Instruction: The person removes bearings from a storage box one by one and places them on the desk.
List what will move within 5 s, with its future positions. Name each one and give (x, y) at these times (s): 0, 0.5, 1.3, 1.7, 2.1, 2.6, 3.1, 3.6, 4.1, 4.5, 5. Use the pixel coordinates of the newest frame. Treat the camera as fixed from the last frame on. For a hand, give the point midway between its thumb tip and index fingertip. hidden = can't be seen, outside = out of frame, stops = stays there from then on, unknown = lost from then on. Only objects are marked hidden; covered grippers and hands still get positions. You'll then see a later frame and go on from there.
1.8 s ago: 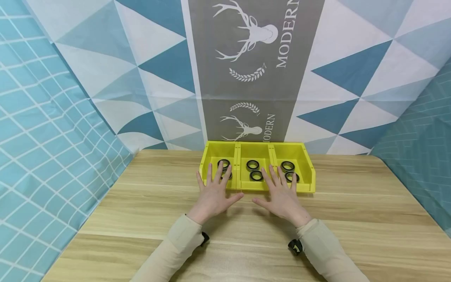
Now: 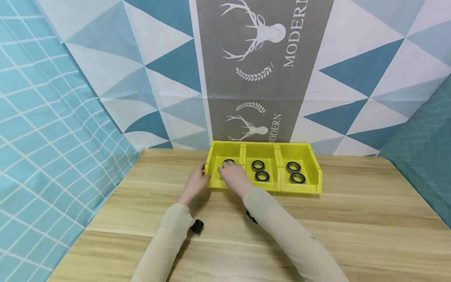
black and silver ring bearing: hidden hidden (226, 174) (226, 173) (225, 170) (223, 167) (220, 171) (223, 175) (225, 187) (225, 197) (224, 205)
right hand: (218, 174) (220, 173) (221, 172) (223, 173) (218, 174) (216, 170) (213, 175) (215, 178) (217, 192) (217, 203) (218, 212)

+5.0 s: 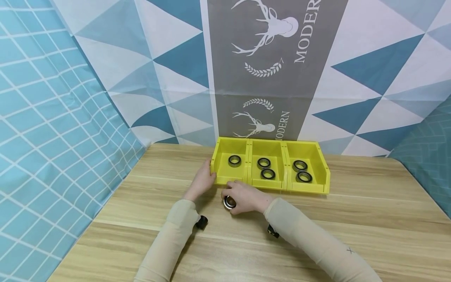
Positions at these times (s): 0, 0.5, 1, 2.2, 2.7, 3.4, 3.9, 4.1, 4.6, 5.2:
right hand: (224, 209) (222, 210) (222, 210) (221, 210) (218, 185) (219, 166) (220, 161) (222, 160) (222, 161) (224, 164)

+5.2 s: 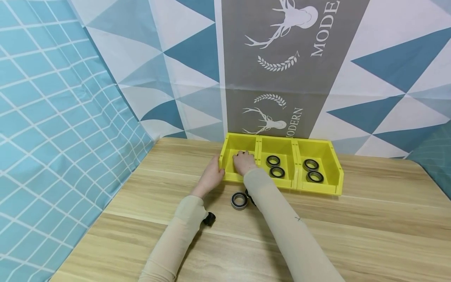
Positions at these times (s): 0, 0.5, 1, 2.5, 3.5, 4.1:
black and silver ring bearing: (242, 157) (240, 159) (239, 161) (234, 161) (239, 165) (245, 174)
right hand: (232, 160) (234, 161) (234, 161) (226, 163) (231, 164) (237, 175)

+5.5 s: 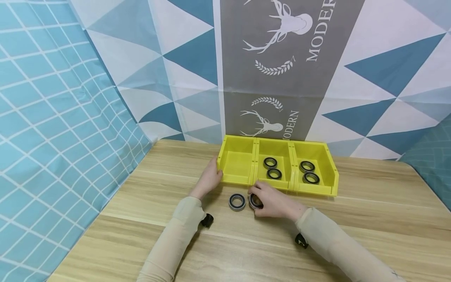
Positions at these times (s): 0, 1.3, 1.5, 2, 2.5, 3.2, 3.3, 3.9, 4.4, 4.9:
right hand: (249, 205) (249, 209) (248, 208) (253, 194) (260, 177) (261, 169) (261, 169) (264, 168) (265, 170) (267, 166)

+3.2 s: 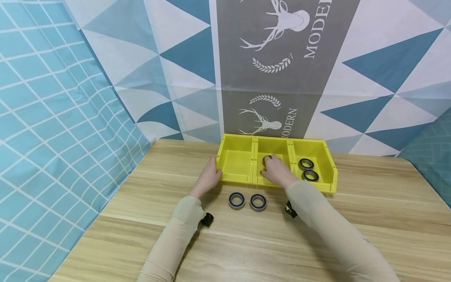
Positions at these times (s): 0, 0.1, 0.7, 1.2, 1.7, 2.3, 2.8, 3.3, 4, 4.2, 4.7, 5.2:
black and silver ring bearing: (273, 171) (273, 171) (271, 171) (271, 171) (271, 171) (270, 168) (269, 164) (271, 168) (274, 176) (275, 180) (276, 189) (276, 198)
right hand: (260, 168) (260, 168) (263, 167) (264, 168) (266, 165) (263, 170) (261, 168) (262, 169) (265, 179) (265, 183) (268, 194) (267, 204)

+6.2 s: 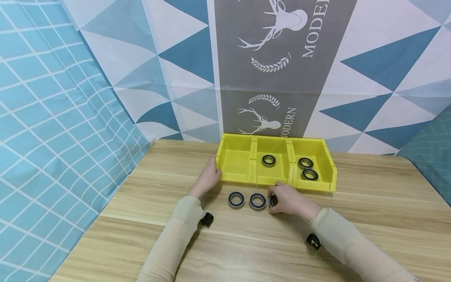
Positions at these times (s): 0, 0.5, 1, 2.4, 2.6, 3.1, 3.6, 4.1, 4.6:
right hand: (266, 208) (267, 208) (266, 207) (262, 156) (260, 158) (259, 160) stops

